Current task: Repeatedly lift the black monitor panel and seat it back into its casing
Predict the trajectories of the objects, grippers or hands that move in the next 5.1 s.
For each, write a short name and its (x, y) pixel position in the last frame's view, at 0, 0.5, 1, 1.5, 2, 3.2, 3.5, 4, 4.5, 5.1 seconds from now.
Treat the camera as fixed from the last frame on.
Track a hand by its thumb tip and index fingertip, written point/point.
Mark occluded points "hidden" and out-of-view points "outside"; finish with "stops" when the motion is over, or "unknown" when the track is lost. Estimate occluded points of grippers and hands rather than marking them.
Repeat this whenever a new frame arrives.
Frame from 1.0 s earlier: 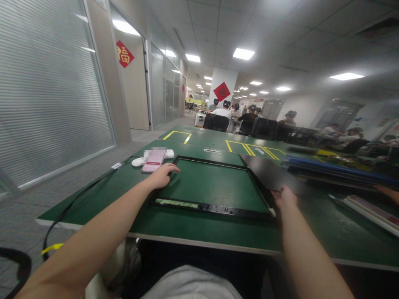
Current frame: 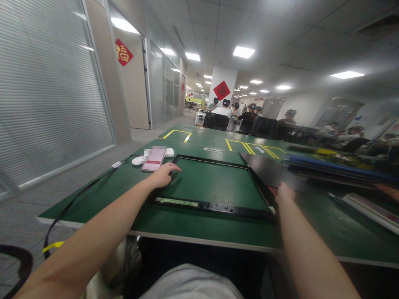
black monitor panel: (269, 171) (270, 172) (275, 173) (262, 161) (228, 165) (209, 171) (209, 172) (205, 169) (209, 173) (210, 173)
left hand: (168, 178)/(181, 172) (175, 177)/(182, 174) (177, 177)/(182, 174) (178, 170)/(181, 167) (171, 153)/(180, 158) (170, 160)/(174, 153) (170, 161)/(173, 154) (166, 158)/(170, 151) (171, 163)/(173, 157) (174, 165)/(175, 160)
right hand: (279, 183)/(281, 182) (280, 182)/(283, 182) (285, 181)/(288, 179) (286, 176)/(287, 173) (277, 176)/(274, 172) (265, 179)/(262, 174) (263, 180)/(261, 175) (262, 177)/(260, 173) (263, 178)/(261, 176) (264, 178)/(263, 177)

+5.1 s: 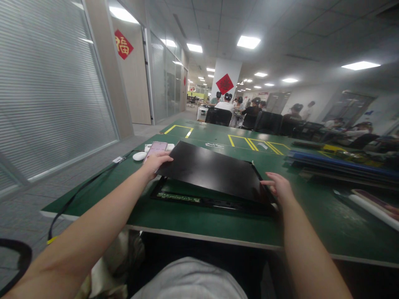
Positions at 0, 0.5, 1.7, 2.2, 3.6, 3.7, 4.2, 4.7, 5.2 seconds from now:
left hand: (175, 160)/(176, 155) (177, 163)/(179, 159) (181, 167)/(179, 164) (182, 166)/(180, 164) (183, 167)/(180, 163) (182, 166)/(180, 163) (181, 164)/(179, 163) (179, 161)/(178, 158) (179, 166)/(178, 163)
right hand: (267, 175)/(266, 174) (267, 176)/(267, 175) (264, 179)/(263, 177) (265, 180)/(263, 179) (267, 182)/(263, 180) (267, 182)/(263, 181) (264, 187)/(260, 186) (266, 189)/(261, 185) (266, 190)/(261, 184)

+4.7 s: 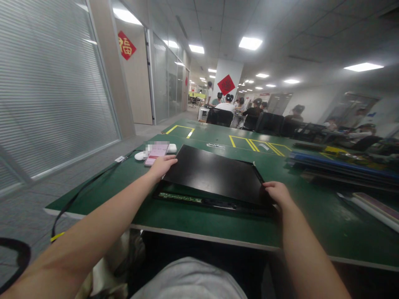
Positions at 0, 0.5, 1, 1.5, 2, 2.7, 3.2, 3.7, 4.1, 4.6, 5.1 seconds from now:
left hand: (180, 161)/(180, 158) (181, 166)/(179, 163) (177, 169)/(176, 171) (176, 169)/(176, 171) (176, 170)/(176, 170) (177, 171)/(176, 172) (176, 171)/(176, 170) stops

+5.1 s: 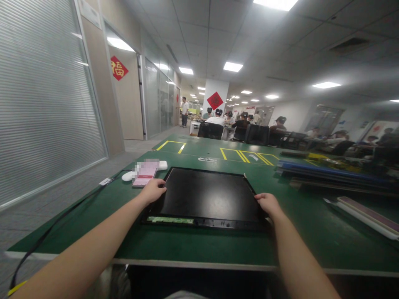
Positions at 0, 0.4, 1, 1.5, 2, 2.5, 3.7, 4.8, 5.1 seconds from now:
black monitor panel: (206, 193) (206, 193) (206, 193) (207, 192) (207, 192) (207, 191) (208, 187) (207, 188) (208, 185)
left hand: (166, 189)/(169, 187) (170, 191)/(168, 183) (166, 215)/(180, 193) (170, 209)/(180, 192) (166, 191)/(171, 183) (161, 189)/(170, 178) (170, 181)/(169, 173) (168, 183)/(172, 176) (171, 173)/(173, 171)

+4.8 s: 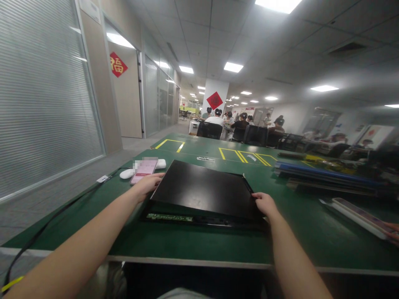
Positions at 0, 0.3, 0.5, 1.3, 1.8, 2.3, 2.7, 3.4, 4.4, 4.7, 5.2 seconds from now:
black monitor panel: (205, 187) (206, 184) (206, 183) (205, 175) (211, 173) (216, 175) (242, 167) hidden (266, 183) stops
left hand: (167, 182)/(171, 174) (170, 172)/(172, 169) (170, 173)/(174, 166) (163, 173)/(170, 160) (163, 172)/(170, 160) (167, 173)/(173, 164) (168, 172)/(170, 171) (174, 194)/(176, 188) stops
right hand: (258, 203)/(251, 196) (257, 203)/(250, 196) (257, 203)/(250, 196) (254, 191)/(252, 189) (263, 183)/(255, 183) (267, 185)/(259, 185) (281, 188)/(278, 182) unknown

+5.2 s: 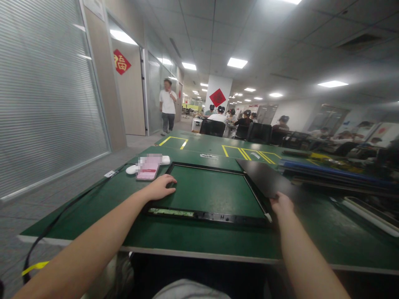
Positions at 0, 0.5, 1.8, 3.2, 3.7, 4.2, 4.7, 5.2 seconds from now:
black monitor panel: (268, 179) (268, 179) (232, 169) (202, 175) (202, 175) (205, 178) (206, 180) (206, 181)
left hand: (176, 190)/(177, 185) (176, 190)/(178, 185) (171, 164)/(175, 166) (163, 164)/(165, 157) (164, 166)/(167, 157) (168, 170)/(169, 162) (169, 171)/(168, 164) (171, 173)/(169, 166)
right hand: (275, 192)/(280, 191) (275, 188)/(278, 189) (277, 184)/(275, 181) (259, 186)/(258, 181) (257, 186)/(257, 183) (260, 185)/(259, 184) (260, 186)/(260, 186) (262, 187)/(261, 188)

